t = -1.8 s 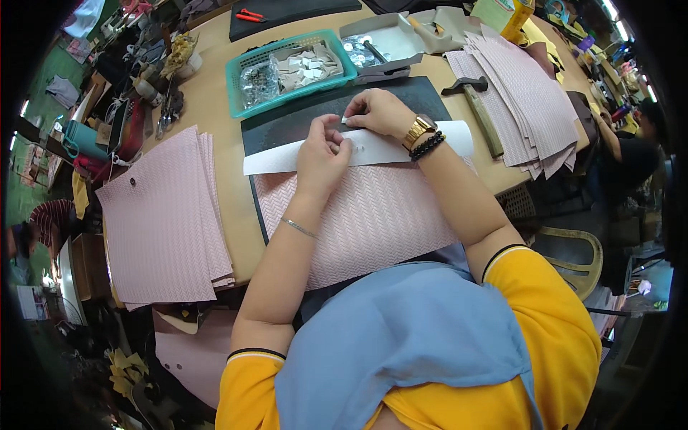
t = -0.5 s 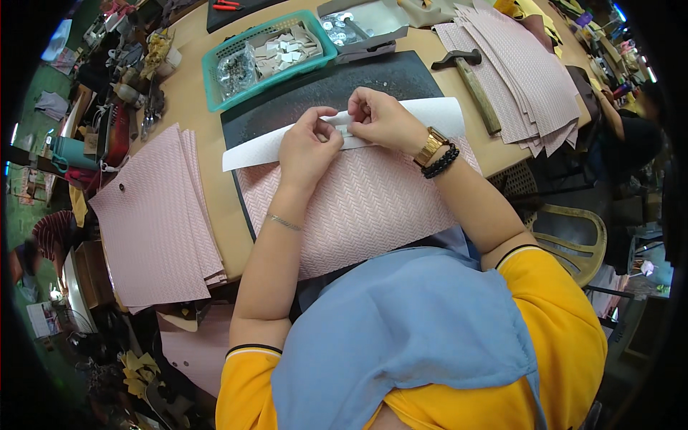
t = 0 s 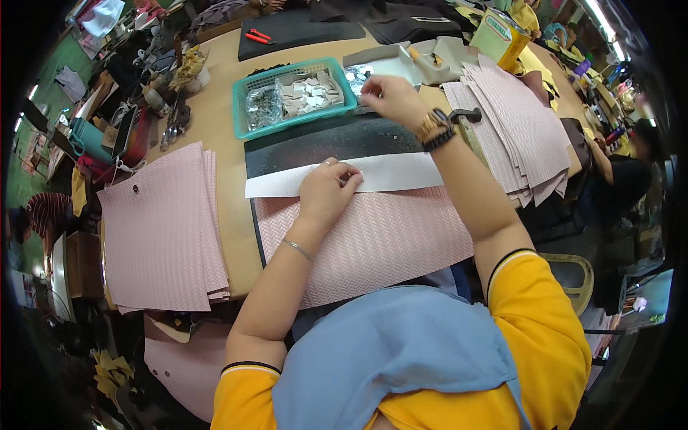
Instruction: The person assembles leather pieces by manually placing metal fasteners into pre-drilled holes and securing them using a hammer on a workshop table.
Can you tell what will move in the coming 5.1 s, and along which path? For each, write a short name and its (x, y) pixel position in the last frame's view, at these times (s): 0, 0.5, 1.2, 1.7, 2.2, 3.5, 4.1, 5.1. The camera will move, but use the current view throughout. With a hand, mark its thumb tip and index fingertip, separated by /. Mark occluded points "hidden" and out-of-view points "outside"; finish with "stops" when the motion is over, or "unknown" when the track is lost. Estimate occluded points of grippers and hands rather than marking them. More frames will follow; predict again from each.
wooden-handled hammer: (471, 134) (471, 134) (471, 134) (471, 134) (486, 133) (409, 176) (401, 181) (400, 183)
left hand: (359, 177)/(354, 175) (363, 178)/(358, 177) (361, 183)/(355, 162) (357, 178)/(354, 173) (358, 177)/(355, 173) (355, 178)/(352, 173) (354, 179)/(353, 169) (360, 187)/(336, 136)
right hand: (364, 99)/(364, 94) (364, 89)/(365, 86) (362, 175)/(362, 170) (416, 138)/(415, 137) (481, 155)/(486, 156) (427, 213)/(425, 176) (422, 212)/(415, 176) (422, 211)/(409, 182)

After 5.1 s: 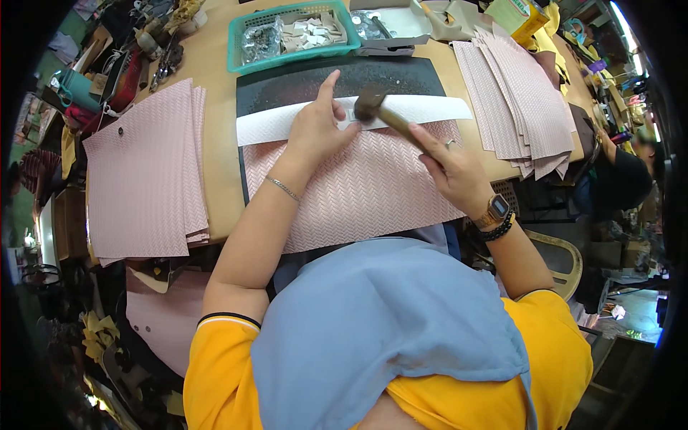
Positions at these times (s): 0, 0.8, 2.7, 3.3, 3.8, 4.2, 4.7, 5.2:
wooden-handled hammer: (400, 126) (488, 115) stops
pink woven-textured leather sheet: (358, 175) (350, 155) (188, 310) stops
pink woven-textured leather sheet: (531, 92) (531, 92) (531, 92) (531, 92) (531, 92) (535, 96) (415, 128) (342, 148)
left hand: (356, 128)/(334, 74) (270, 128)/(240, 115) (138, 194)/(122, 178) (168, 135)/(163, 143) (298, 111)/(287, 109) (336, 124)/(332, 123) (332, 125)/(326, 110) (234, 148)/(229, 139)
right hand: (421, 158)/(410, 124) (436, 144)/(439, 124) unknown

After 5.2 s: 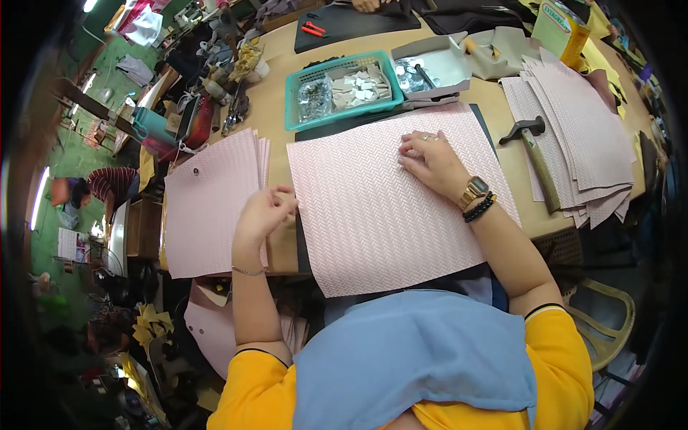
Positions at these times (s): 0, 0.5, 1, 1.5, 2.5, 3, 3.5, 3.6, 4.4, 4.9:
pronged metal snap fastener: hidden hidden hidden (305, 90) (398, 146) (394, 151) (397, 153) (400, 148) (390, 124) (385, 128)
left hand: (293, 198)/(290, 189) (314, 98)/(313, 94) (316, 104)/(313, 98) (310, 87)/(308, 91) (394, 154)/(392, 141) (388, 154)/(388, 147) (390, 154)/(389, 149) (386, 148)/(380, 137) (370, 124)/(363, 125) (371, 122)/(368, 127)
right hand: (404, 162)/(406, 152) (403, 160)/(405, 154) (403, 158)/(405, 152) (402, 155)/(403, 146) (403, 153)/(399, 139) (401, 157)/(394, 143) (402, 160)/(397, 146) (402, 157)/(399, 143) (393, 130)/(395, 123) (391, 133)/(392, 126)

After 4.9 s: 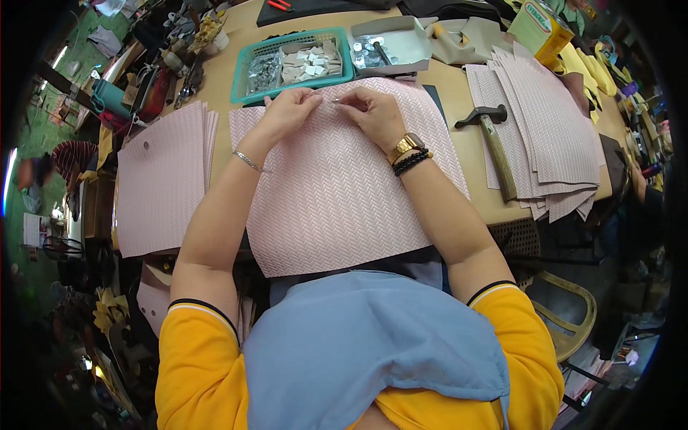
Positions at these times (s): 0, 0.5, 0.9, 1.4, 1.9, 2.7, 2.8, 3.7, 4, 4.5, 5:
pink woven-textured leather sheet: (342, 178) (345, 181) (350, 208) (347, 208) (337, 211) (340, 208) (341, 207) (349, 209) (348, 208) stops
pronged metal snap fastener: (334, 102) (336, 105) (340, 174) hidden hidden hidden hidden hidden hidden hidden hidden
small square backing pad: hidden hidden hidden hidden hidden (309, 72) (310, 66) (350, 165) (348, 167) (349, 169) (350, 161)
left hand: (321, 96)/(318, 102) (323, 113)/(326, 108) (334, 183)/(330, 173) (352, 173)/(346, 171) (352, 172)/(346, 170) (353, 171)/(347, 169) (353, 171)/(347, 169) (343, 165)/(342, 145) (340, 168)/(341, 147) (340, 167)/(340, 144) (343, 171)/(343, 166)
right hand: (339, 107)/(341, 101) (342, 99)/(342, 93) (347, 187)/(351, 179) (340, 86)/(341, 77) (307, 66)/(309, 64) (312, 79)/(314, 72) (313, 73)/(314, 66) (355, 165)/(356, 163) (355, 164)/(357, 159) (353, 166)/(360, 154) (355, 155)/(362, 142)

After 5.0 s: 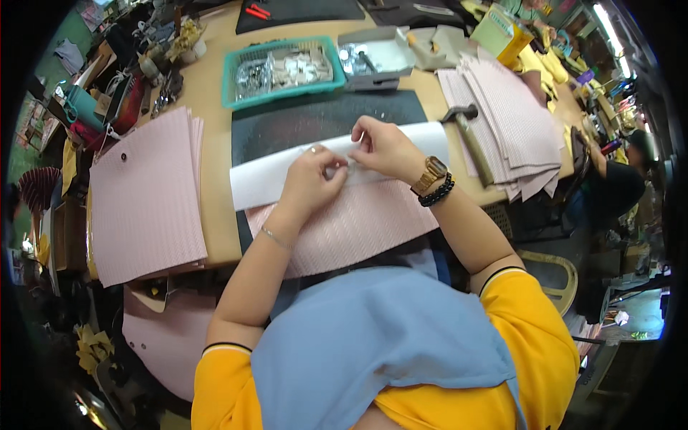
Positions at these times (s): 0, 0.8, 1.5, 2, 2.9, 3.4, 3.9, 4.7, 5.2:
wooden-handled hammer: (472, 142) (472, 142) (472, 142) (469, 139) (431, 169) (404, 181) (399, 186) (396, 179) (394, 179)
round metal washer: hidden (350, 61) (343, 165) (352, 169) (352, 168) (352, 167) (350, 167) stops
right hand: (354, 154)/(359, 141) (351, 57)/(355, 56) (352, 163)/(350, 158) (463, 142)/(470, 133) (432, 202)/(430, 190) (414, 217)/(416, 204) (411, 219)/(414, 206) (409, 210)/(413, 197) (408, 210)/(412, 197)

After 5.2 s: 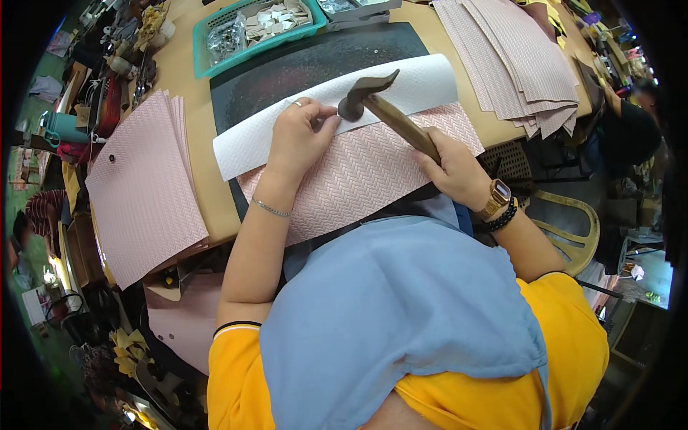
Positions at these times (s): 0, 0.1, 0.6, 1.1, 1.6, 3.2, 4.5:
wooden-handled hammer: (396, 119) (397, 118) (399, 117) (385, 103) (394, 101) (470, 64) (470, 64)
pink woven-textured leather sheet: (348, 153) (348, 153) (343, 153) (340, 156) (341, 156) (183, 272) (182, 332)
left hand: (335, 120)/(334, 112) (334, 120)/(333, 113) (343, 125)/(333, 98) (347, 129)/(301, 63) (345, 128)/(297, 62) (136, 336)/(137, 331) (289, 148)/(266, 120)
right hand: (417, 153)/(420, 138) (417, 154)/(419, 137) (421, 147)/(424, 128) (417, 126)/(418, 106) (422, 129)/(422, 104) (428, 97)/(425, 87) (463, 60)/(467, 52)

